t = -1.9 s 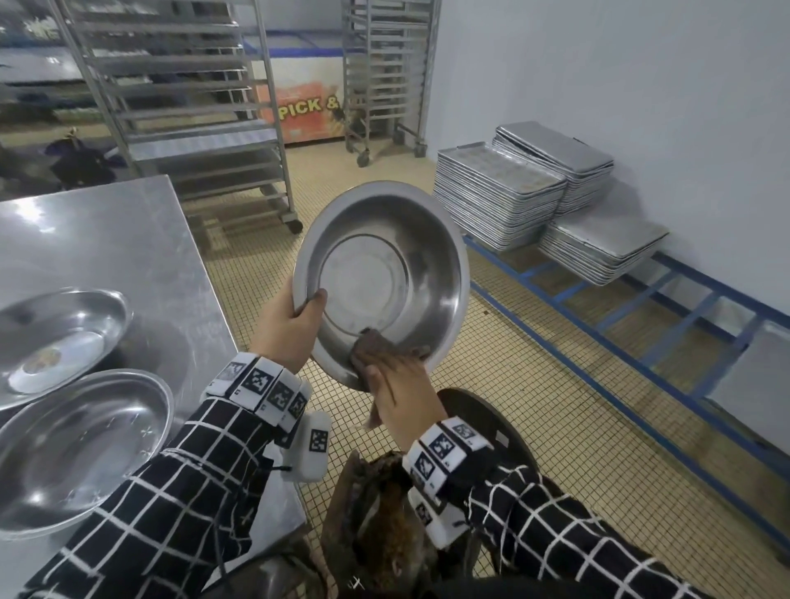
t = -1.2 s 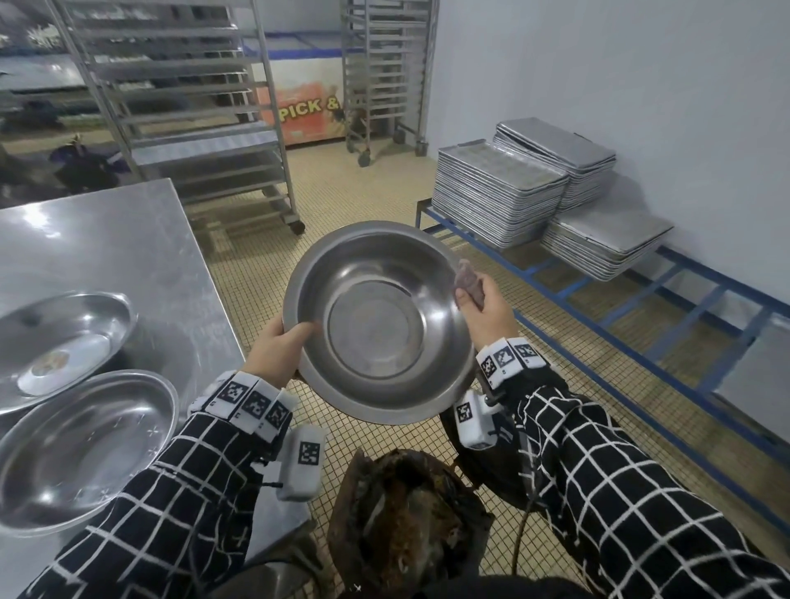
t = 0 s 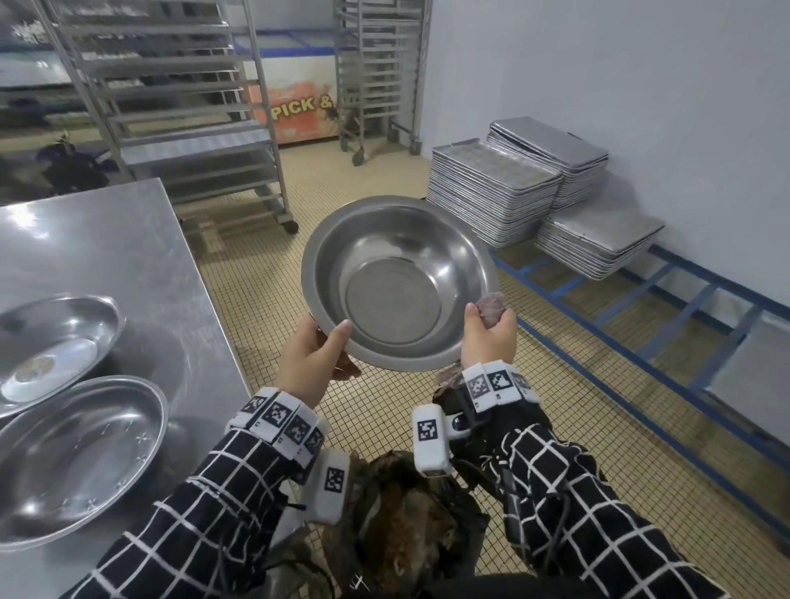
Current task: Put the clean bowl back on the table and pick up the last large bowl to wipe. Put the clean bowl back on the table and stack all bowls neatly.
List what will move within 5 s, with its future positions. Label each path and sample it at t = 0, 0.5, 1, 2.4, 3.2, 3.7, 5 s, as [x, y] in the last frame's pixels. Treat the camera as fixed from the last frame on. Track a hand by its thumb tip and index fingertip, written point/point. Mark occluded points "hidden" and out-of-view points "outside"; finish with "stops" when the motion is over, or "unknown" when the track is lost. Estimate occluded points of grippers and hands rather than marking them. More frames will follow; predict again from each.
large wide-rimmed steel bowl: [399, 283] [384, 315] [402, 287] [380, 328] [119, 423] outside outside
small brownish cloth: [491, 308] [490, 306] [492, 316] [487, 304] [278, 383] [76, 531] hidden
left hand: [344, 323]/[344, 322] [298, 306]/[304, 321] [351, 336]/[350, 335] [297, 303]/[296, 304] outside outside outside
right hand: [473, 303]/[480, 310] [475, 305]/[477, 314] [474, 313]/[487, 312] [470, 310]/[475, 312] [224, 422]/[238, 406] outside outside

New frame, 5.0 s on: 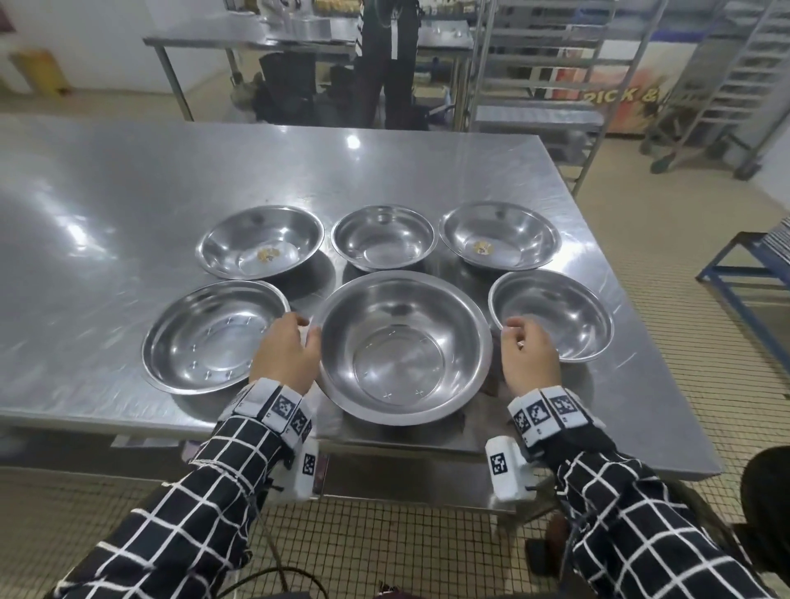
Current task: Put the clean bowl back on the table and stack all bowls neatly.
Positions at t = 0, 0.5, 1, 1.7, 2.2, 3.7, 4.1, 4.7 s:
steel bowl with yellow sticker: [499, 237] [499, 237] [502, 237] [475, 212] [393, 330] [401, 358] stops
steel bowl with yellow sticker: [260, 242] [260, 242] [260, 242] [260, 242] [260, 242] [265, 246] [271, 244] [297, 208]
left hand: [316, 323]/[308, 325] [435, 241]/[434, 251] [467, 241]/[456, 249] [429, 216]/[425, 222] [321, 346]/[309, 376] [197, 259]/[190, 270] [202, 242]/[199, 257] [197, 201]/[209, 234]
right hand: [509, 328]/[506, 322] [568, 250]/[565, 252] [557, 242]/[558, 246] [546, 222]/[545, 221] [477, 325]/[483, 337] [295, 249]/[298, 254] [300, 226]/[305, 238] [365, 186]/[362, 213]

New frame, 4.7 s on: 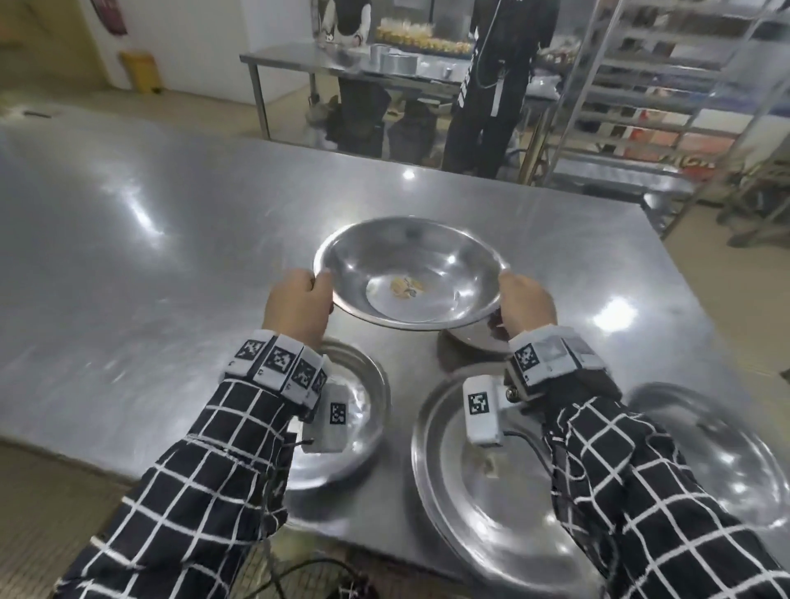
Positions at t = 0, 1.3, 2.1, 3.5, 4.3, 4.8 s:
steel bowl with yellow sticker: [411, 273] [497, 458] [497, 458] hidden hidden hidden
medium steel bowl: [479, 336] [479, 336] [502, 286] [576, 491] [512, 505] [512, 505]
medium embossed steel bowl: [331, 414] [331, 414] [331, 414] [331, 414] [312, 412] [328, 379]
left hand: [331, 272]/[334, 307] [444, 362]/[424, 383] [452, 291]/[449, 300] [451, 455]/[428, 483] [250, 460]/[225, 453] [274, 419]/[261, 408]
right hand: [511, 274]/[498, 301] [608, 376]/[607, 392] [554, 305]/[555, 313] [641, 461]/[640, 488] [376, 451]/[385, 435] [395, 413]/[400, 405]

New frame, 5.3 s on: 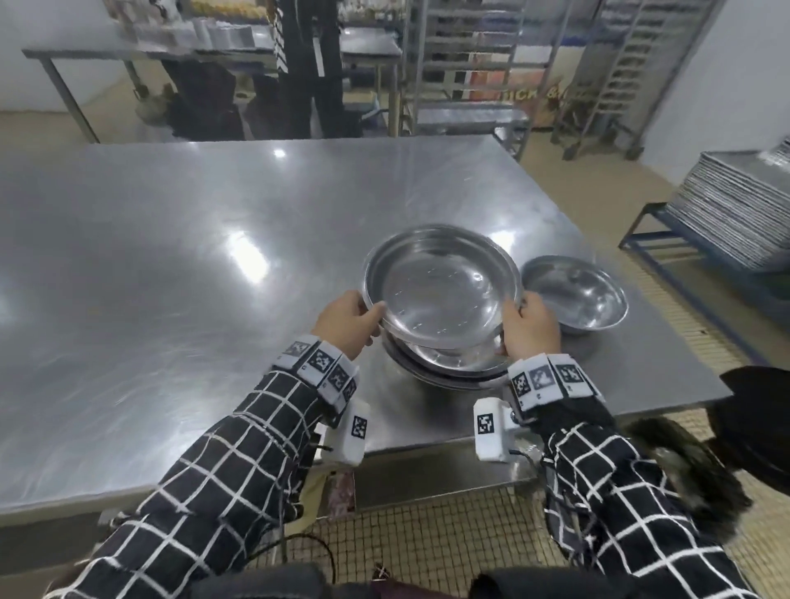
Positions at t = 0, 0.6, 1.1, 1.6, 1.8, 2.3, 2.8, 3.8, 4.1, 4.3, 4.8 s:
large wide-rimmed steel bowl: [444, 358] [444, 358] [444, 358] [444, 358] [444, 358] [444, 358] [444, 358] [461, 338] [483, 390] [513, 455] [580, 559]
medium embossed steel bowl: [442, 287] [460, 321] [464, 325] [464, 325] [464, 325] [464, 325] [464, 325] hidden hidden hidden hidden
small steel bowl: [574, 293] [574, 293] [574, 293] [574, 293] [594, 291] [636, 262] [516, 297] [478, 313] [503, 373] [543, 442] [619, 553]
left hand: [383, 301]/[373, 316] [409, 329]/[397, 340] [478, 316]/[462, 339] [569, 323]/[560, 340] [564, 315]/[555, 327] [591, 287]/[586, 297] [474, 324]/[473, 342] [429, 335]/[379, 341] [449, 407]/[392, 412] [492, 493]/[429, 476] outside
right hand: [508, 299]/[502, 304] [527, 336]/[538, 351] [591, 322]/[580, 340] [633, 316]/[622, 336] [633, 307]/[629, 322] [657, 291]/[657, 299] [557, 306]/[554, 316] [513, 339]/[534, 321] [550, 397]/[568, 360] [593, 460]/[597, 409] [657, 561]/[647, 487]

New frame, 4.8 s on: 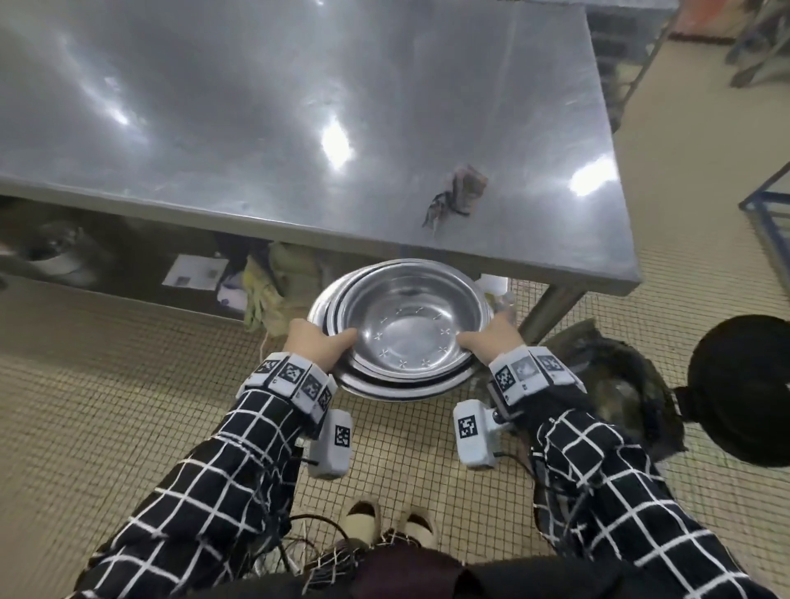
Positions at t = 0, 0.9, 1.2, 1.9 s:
large wide-rimmed steel bowl: [399, 333] [419, 342] stops
small steel bowl: [411, 319] [423, 334] stops
left hand: [352, 337]/[335, 349] [400, 339]/[376, 336] [401, 341]/[378, 334] [403, 358]/[390, 326]
right hand: [447, 343]/[491, 315] [443, 346]/[462, 345] [443, 340]/[462, 342] [428, 364]/[443, 337]

